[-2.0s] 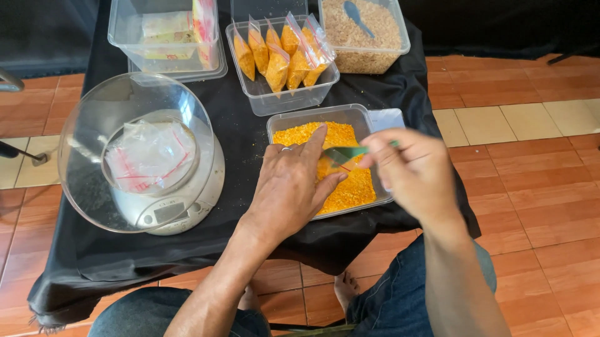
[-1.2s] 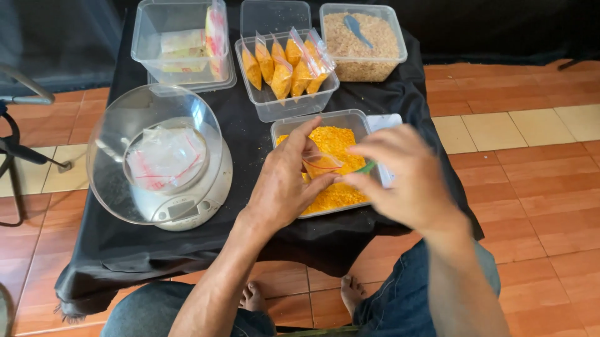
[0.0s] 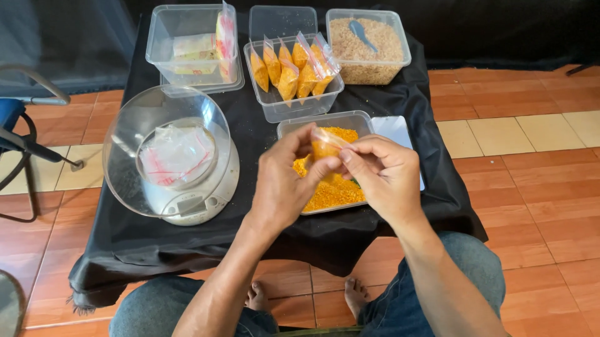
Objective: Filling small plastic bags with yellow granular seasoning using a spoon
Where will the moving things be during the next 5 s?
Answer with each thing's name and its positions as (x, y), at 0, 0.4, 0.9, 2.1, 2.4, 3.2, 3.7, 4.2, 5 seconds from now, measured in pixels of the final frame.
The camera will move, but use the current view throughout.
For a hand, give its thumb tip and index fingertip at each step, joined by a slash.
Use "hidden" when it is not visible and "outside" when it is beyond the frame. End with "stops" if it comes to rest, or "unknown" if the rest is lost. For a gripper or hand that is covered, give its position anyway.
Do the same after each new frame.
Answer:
green plastic spoon: (365, 170) (365, 170) (365, 167) (381, 136) (330, 154) (340, 161) (351, 155) (358, 152) (382, 138)
small zip bag with yellow seasoning: (327, 153) (322, 145) (311, 151) (319, 162) (320, 166) (334, 178) (328, 170) (318, 159) (328, 163)
left hand: (338, 159)/(315, 126) (330, 160)/(314, 118) (330, 167)/(313, 125) (334, 181)/(319, 142) (342, 184)/(326, 140) (358, 200)/(347, 156) (352, 186)/(336, 148) (338, 178)/(314, 138) (342, 179)/(323, 139)
right hand: (343, 152)/(339, 154) (388, 127)/(389, 121) (380, 158)/(368, 156) (409, 118)/(400, 126) (359, 146)/(354, 145) (371, 135)/(361, 146) (381, 142)/(374, 148) (367, 142)/(362, 143) (414, 119)/(403, 127)

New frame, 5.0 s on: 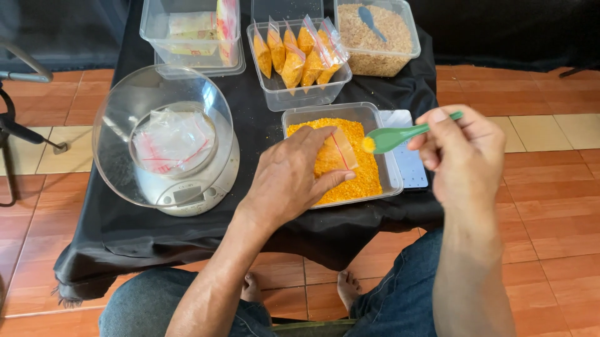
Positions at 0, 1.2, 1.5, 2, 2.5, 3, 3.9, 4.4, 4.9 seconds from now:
green plastic spoon: (411, 131) (404, 140) (399, 140) (381, 156) (408, 140) (418, 138) (370, 148) (364, 158) (380, 172)
left hand: (350, 173)/(330, 130) (355, 178)/(338, 144) (356, 177)/(337, 145) (356, 175)/(336, 146) (356, 178)/(336, 147) (353, 167)/(333, 137) (355, 178)/(334, 146) (350, 173)/(327, 131) (350, 167)/(331, 128)
right hand: (429, 112)/(417, 121) (421, 120)/(411, 132) (420, 122)/(409, 128) (390, 147)/(380, 148) (423, 120)/(415, 127) (432, 124)/(422, 127) (381, 140)/(372, 144) (372, 147)/(366, 126) (367, 142)/(365, 155)

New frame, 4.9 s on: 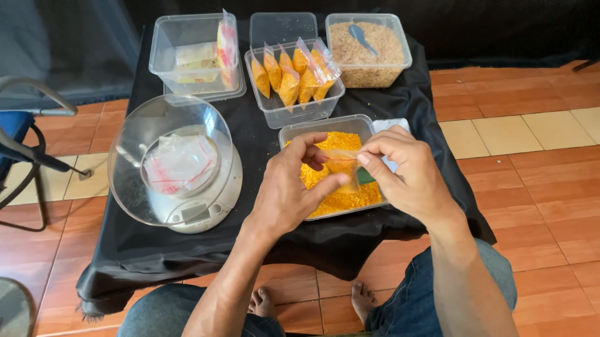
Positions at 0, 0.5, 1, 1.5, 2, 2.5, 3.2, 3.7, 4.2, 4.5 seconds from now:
green plastic spoon: (367, 175) (367, 175) (367, 175) (367, 175) (367, 175) (373, 168) (373, 158) (361, 159) (381, 149) (395, 140)
small zip bag with yellow seasoning: (341, 170) (344, 173) (335, 174) (331, 180) (336, 183) (338, 187) (341, 180) (339, 173) stops
left hand: (344, 178)/(325, 143) (336, 163)/(334, 160) (317, 152)/(321, 154) (311, 151)/(318, 157) (320, 157)/(330, 158) (363, 200)/(343, 155) (350, 195)/(340, 159) (351, 183)/(340, 140) (351, 187)/(335, 144) (353, 187)/(336, 143)
right hand: (359, 154)/(359, 166) (366, 156)/(370, 167) (426, 148)/(424, 145) (395, 173)/(397, 174) (399, 177)/(406, 173) (386, 164)/(384, 164) (379, 143)/(379, 154) (365, 151)/(367, 165) (391, 132)/(383, 139) (409, 121)/(400, 130)

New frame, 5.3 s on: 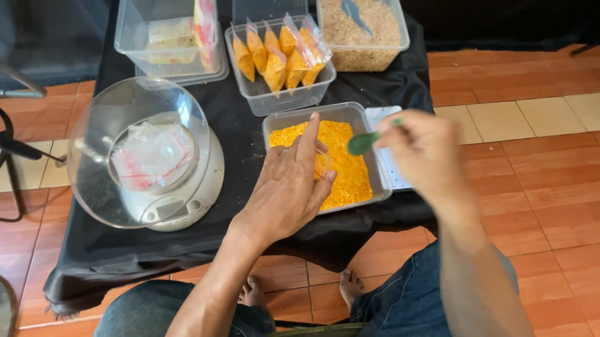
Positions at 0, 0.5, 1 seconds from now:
green plastic spoon: (373, 138) (388, 133) (359, 147)
left hand: (331, 172)/(316, 117) (339, 181)/(320, 138) (338, 180)/(324, 140)
right hand: (383, 126)/(374, 130) (402, 118)/(391, 120) (371, 139)/(363, 141)

